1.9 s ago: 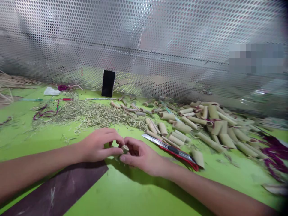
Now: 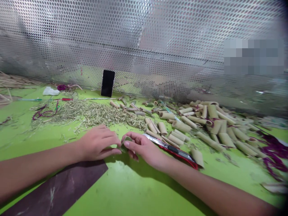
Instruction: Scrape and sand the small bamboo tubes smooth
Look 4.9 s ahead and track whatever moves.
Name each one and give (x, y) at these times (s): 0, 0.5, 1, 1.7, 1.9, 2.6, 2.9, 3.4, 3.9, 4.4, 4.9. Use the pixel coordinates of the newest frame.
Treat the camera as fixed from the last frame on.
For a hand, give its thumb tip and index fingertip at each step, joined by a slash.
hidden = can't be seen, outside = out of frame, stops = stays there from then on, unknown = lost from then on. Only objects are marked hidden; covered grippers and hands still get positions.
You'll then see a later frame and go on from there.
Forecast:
left hand: (121, 151)/(117, 147) (120, 148)/(118, 150) (119, 148)/(115, 150) (111, 132)/(110, 136) (118, 151)/(115, 150) (116, 147)/(111, 152) (109, 133)/(108, 138) (109, 133)/(108, 137) (107, 137)/(105, 140) (111, 137)/(111, 136) (116, 145)/(112, 147)
right hand: (121, 142)/(123, 145) (121, 141)/(123, 146) (122, 140)/(122, 146) (121, 144)/(120, 148) (121, 143)/(120, 147) (119, 144)/(120, 149) (119, 146)/(120, 150) (120, 145)/(119, 146) (121, 144)/(120, 142) (119, 149)/(119, 143) (119, 150)/(119, 142)

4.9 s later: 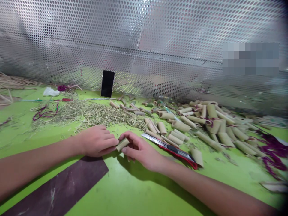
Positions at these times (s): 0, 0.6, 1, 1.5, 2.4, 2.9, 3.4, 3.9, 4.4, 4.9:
left hand: (116, 145)/(112, 146) (116, 144)/(115, 148) (120, 149)/(113, 150) (118, 147)/(113, 151) (104, 126)/(100, 132) (117, 148)/(114, 145) (115, 144)/(111, 150) (118, 150)/(112, 153) stops
right hand: (119, 149)/(119, 142) (117, 149)/(116, 143) (117, 149)/(117, 143) (116, 148)/(118, 144) (119, 155)/(118, 142) (119, 149)/(118, 144) (116, 148)/(121, 146) (117, 149)/(121, 149) (119, 147)/(119, 147) (118, 149)/(119, 151)

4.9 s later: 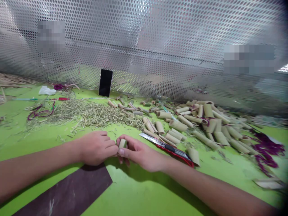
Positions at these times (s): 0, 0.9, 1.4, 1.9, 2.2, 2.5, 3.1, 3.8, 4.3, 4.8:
short bamboo tube: (122, 145) (124, 141) (123, 143) (122, 143) (120, 144) (121, 143) (124, 144) (121, 147) (129, 146) (128, 146)
left hand: (115, 149)/(110, 154) (114, 145)/(112, 148) (113, 144)/(111, 150) (116, 147)/(110, 153) (113, 146)/(108, 154) (113, 146)/(108, 153) (112, 147)/(108, 149) (116, 149)/(112, 153) (106, 127)/(100, 132) (105, 124)/(109, 121)
right hand: (115, 149)/(117, 150) (118, 141)/(119, 145) (117, 143)/(117, 146) (116, 144)/(116, 148) (115, 147)/(115, 149) (116, 146)/(115, 147) (120, 146)/(117, 142) (116, 153)/(117, 147) (128, 148)/(122, 143) (128, 148)/(121, 143)

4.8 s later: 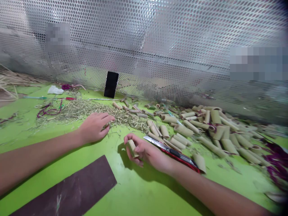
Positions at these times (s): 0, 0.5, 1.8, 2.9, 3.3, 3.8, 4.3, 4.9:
short bamboo tube: (133, 148) (129, 150) (127, 153) (127, 156) (127, 154) (129, 151) stops
left hand: (110, 125)/(113, 122) (125, 147)/(129, 146) (126, 146)/(125, 148) (123, 147)/(121, 151) (122, 145)/(121, 150) (124, 145)/(126, 144) (119, 133)/(117, 137) (128, 164)/(120, 149)
right hand: (133, 150)/(126, 145) (122, 155)/(120, 150) (120, 162)/(119, 155) (120, 162)/(119, 158) (121, 158)/(120, 154) (122, 156)/(120, 151) (122, 153)/(121, 151) (124, 149)/(122, 151)

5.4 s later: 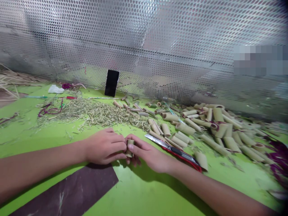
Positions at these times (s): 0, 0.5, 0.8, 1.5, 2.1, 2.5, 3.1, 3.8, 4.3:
short bamboo tube: (130, 148) (130, 146) (130, 145) (130, 142) (132, 142) (131, 143) (129, 141) (130, 141) (128, 143)
left hand: (127, 156)/(122, 153) (125, 154)/(119, 156) (126, 151)/(121, 152) (125, 146)/(118, 151) (115, 132)/(110, 138) (124, 145)/(120, 141) (122, 143)/(118, 147) (125, 147)/(120, 148) (122, 146)/(118, 151)
right hand: (126, 144)/(125, 149) (125, 143)/(124, 147) (126, 140)/(125, 147) (126, 136)/(125, 143) (128, 136)/(126, 143) (129, 135)/(124, 138) (126, 138)/(123, 139) (126, 138)/(123, 138) (124, 141)/(122, 141)

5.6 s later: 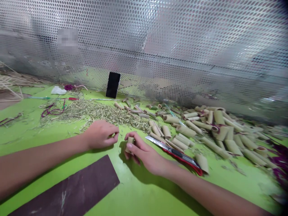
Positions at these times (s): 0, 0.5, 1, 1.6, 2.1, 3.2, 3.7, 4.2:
short bamboo tube: (130, 145) (129, 147) (129, 148) (133, 151) (134, 153) (133, 154) (129, 153) (128, 154)
left hand: (116, 133)/(113, 139) (124, 139)/(125, 137) (127, 140)/(126, 142) (128, 144)/(128, 144) (126, 146)/(129, 146) (124, 142)/(121, 144) (128, 144)/(125, 146) (124, 143)/(123, 150)
right hand: (125, 141)/(123, 142) (124, 146)/(122, 145) (123, 148)/(123, 147) (128, 153)/(128, 153) (132, 154)/(128, 156) (129, 157)/(124, 150) (121, 155)/(124, 153) (122, 155)/(121, 153)

